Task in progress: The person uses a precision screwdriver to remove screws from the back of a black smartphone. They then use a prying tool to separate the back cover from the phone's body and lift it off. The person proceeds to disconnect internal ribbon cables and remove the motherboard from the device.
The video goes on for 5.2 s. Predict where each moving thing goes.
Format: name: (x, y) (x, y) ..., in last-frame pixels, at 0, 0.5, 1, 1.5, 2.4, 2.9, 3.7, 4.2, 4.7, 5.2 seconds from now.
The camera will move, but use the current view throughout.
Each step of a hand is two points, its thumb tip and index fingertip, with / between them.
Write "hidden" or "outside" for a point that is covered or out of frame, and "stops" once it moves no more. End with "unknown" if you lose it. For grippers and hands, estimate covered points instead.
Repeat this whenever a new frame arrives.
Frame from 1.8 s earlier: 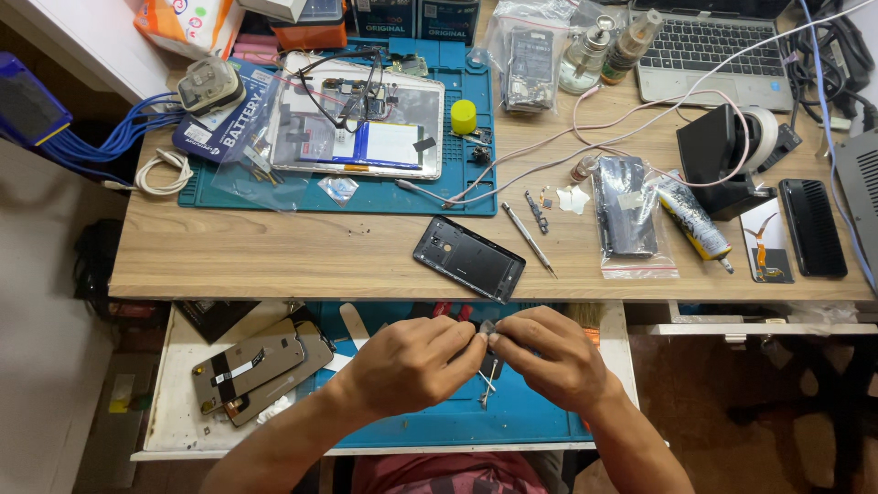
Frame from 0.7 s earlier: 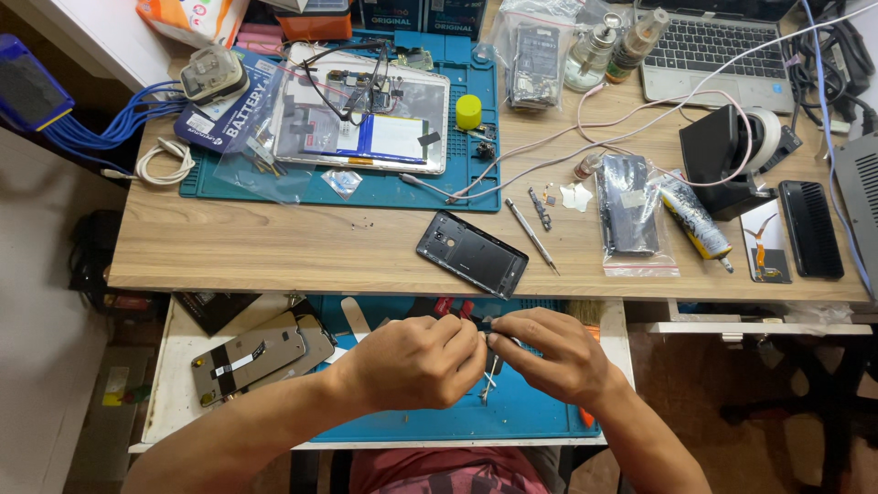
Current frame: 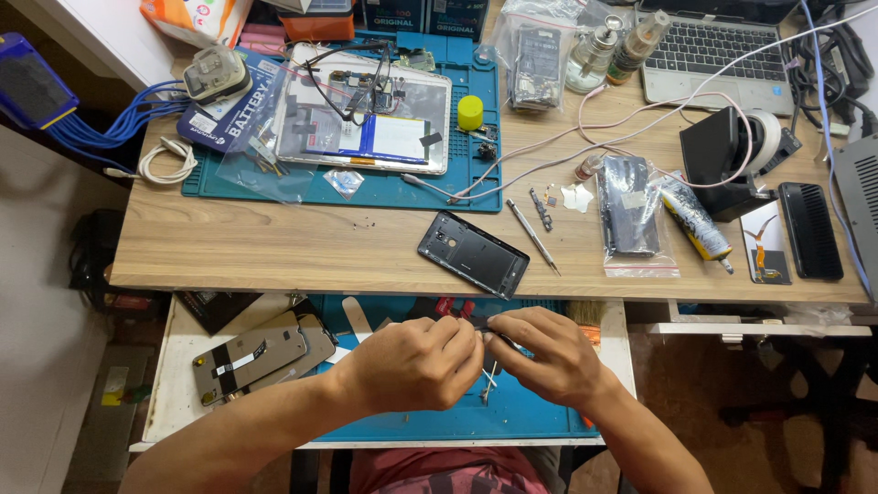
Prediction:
left hand: (474, 342)/(473, 340) (475, 343)/(470, 342) (482, 350)/(463, 360) (478, 351)/(467, 364) (480, 370)/(462, 376) (479, 372)/(461, 377) (478, 375)/(457, 380) stops
right hand: (495, 344)/(491, 339) (492, 347)/(491, 344) (495, 353)/(495, 346) (502, 356)/(497, 348) (501, 361)/(499, 351) (499, 361)/(499, 350) (495, 361)/(496, 350) (500, 366)/(495, 353) stops

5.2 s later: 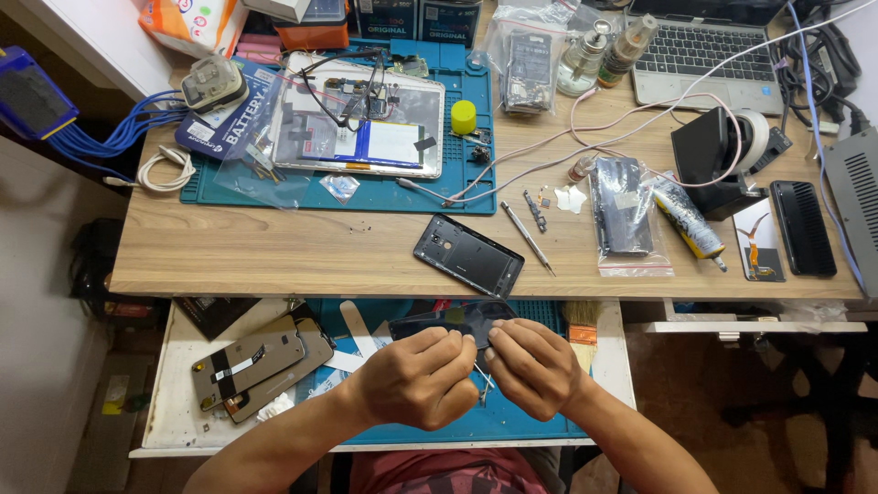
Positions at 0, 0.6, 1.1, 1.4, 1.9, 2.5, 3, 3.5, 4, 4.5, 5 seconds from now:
black smartphone without back cover: (454, 329) (454, 330) (453, 331) (452, 332) (450, 333) (452, 330) (483, 312) (498, 285) (485, 290) (484, 302) (487, 304)
left hand: (471, 378)/(451, 386) (472, 375)/(452, 385) (475, 379)/(449, 387) (474, 382)/(448, 387) (467, 381)/(449, 389) (467, 377)/(449, 387) (477, 340)/(442, 358) (470, 333)/(485, 312) (489, 313)/(466, 243) (475, 326)/(474, 251) (466, 316)/(466, 246)
right hand: (491, 366)/(489, 353) (491, 366)/(490, 353) (492, 368)/(490, 355) (489, 368)/(488, 355) (493, 371)/(488, 357) (494, 365)/(489, 354) (513, 335)/(572, 332) (480, 328)/(468, 295) (476, 326)/(484, 261) (470, 344)/(493, 266) (478, 350)/(505, 272)

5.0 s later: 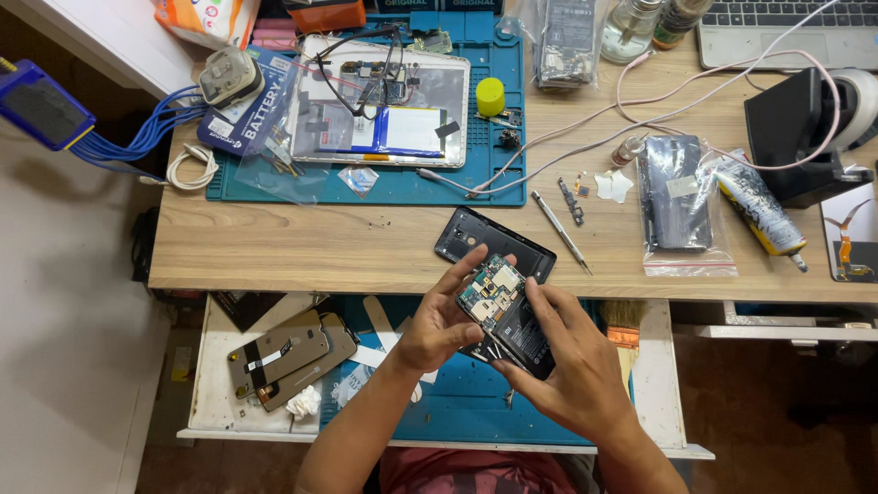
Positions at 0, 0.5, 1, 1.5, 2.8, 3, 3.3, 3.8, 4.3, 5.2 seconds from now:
black smartphone without back cover: (508, 316) (506, 318) (507, 321) (503, 308) (499, 308) (501, 310) (502, 306) stops
left hand: (481, 331)/(486, 250) (477, 334)/(490, 252) (474, 346)/(492, 260) (475, 342)/(467, 256) (474, 352)/(463, 255) (473, 353)/(461, 246) (473, 340)/(462, 248) (468, 326)/(460, 242) stops
right hand: (498, 364)/(529, 279) (497, 364)/(528, 285) (499, 375)/(526, 302) (493, 339)/(489, 334) (503, 353)/(517, 268) (506, 347)/(521, 267) (508, 339)/(522, 268) (506, 332)/(514, 269) (500, 335)/(487, 316) (500, 334)/(472, 315)

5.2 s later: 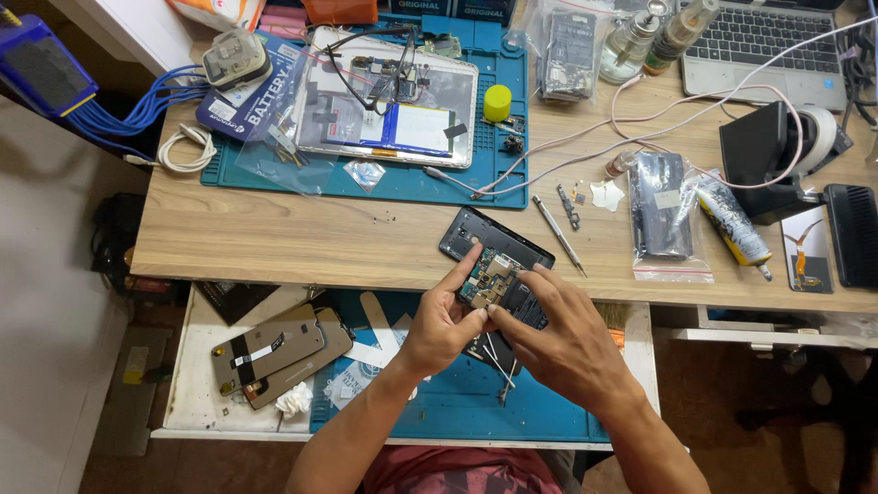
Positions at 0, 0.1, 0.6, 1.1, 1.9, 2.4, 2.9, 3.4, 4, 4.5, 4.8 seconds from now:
black smartphone without back cover: (516, 295) (516, 295) (517, 296) (513, 295) (506, 292) (482, 302) (493, 336) (492, 340) stops
left hand: (487, 314)/(482, 241) (487, 314)/(482, 242) (487, 314)/(482, 241) (489, 310)/(479, 245) (474, 296)/(463, 238) (485, 312)/(473, 257) (501, 316)/(507, 279) (503, 318)/(518, 286) (502, 323)/(520, 287) stops
right hand: (511, 329)/(489, 309) (513, 328)/(489, 310) (515, 329)/(488, 309) (509, 329)/(493, 311) (511, 330)/(518, 285) (514, 332)/(494, 310) (522, 321)/(525, 319) (526, 327)/(518, 329) (523, 329)/(515, 331) (521, 335)/(511, 337) (518, 333)/(512, 340)

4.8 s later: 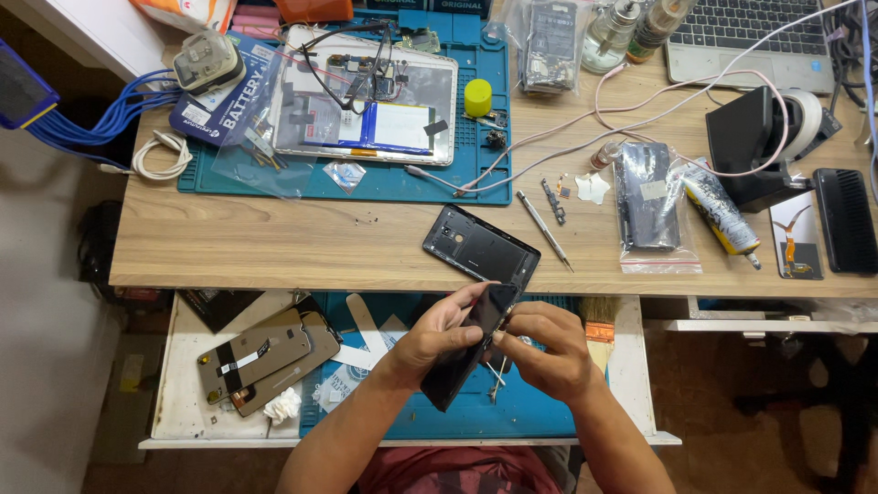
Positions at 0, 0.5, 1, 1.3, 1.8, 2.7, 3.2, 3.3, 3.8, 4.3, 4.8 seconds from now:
black smartphone without back cover: (468, 346) (468, 347) (465, 348) (464, 346) (460, 345) (459, 293) (457, 293) (457, 293) (453, 292) (455, 295) (460, 305)
left hand: (483, 330)/(501, 287) (481, 337)/(501, 288) (477, 356)/(498, 282) (479, 362)/(498, 284) (479, 363)/(492, 278) (388, 280)/(414, 234) (385, 280)/(413, 234) (385, 280)/(413, 234) (387, 280)/(410, 233) (482, 333)/(419, 238) (480, 332)/(437, 242)
right hand: (497, 335)/(491, 342) (502, 337)/(490, 342) (501, 340)/(489, 348) (502, 345)/(487, 348) (501, 348)/(488, 346) (495, 321)/(489, 293) (494, 324)/(488, 293) (493, 325)/(487, 294) (487, 338)/(487, 291) (477, 347)/(479, 303) (466, 377)/(480, 310)

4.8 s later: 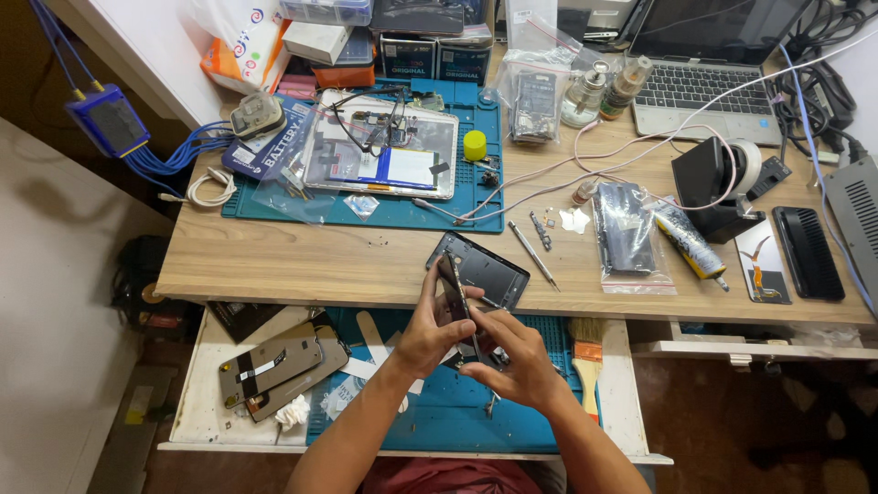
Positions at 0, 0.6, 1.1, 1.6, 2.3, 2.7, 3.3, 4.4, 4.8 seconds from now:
left hand: (473, 328)/(438, 256) (468, 319)/(438, 256) (478, 329)/(444, 261) (476, 330)/(444, 265) (474, 332)/(437, 265) (477, 333)/(439, 266) (476, 342)/(445, 266) (477, 348)/(448, 269) (480, 350)/(447, 269)
right hand: (460, 365)/(473, 306) (466, 373)/(466, 307) (488, 372)/(473, 314) (500, 352)/(475, 312) (499, 343)/(471, 309) (502, 341)/(469, 313) (508, 341)/(473, 319) (509, 339)/(477, 324) (510, 334)/(480, 325)

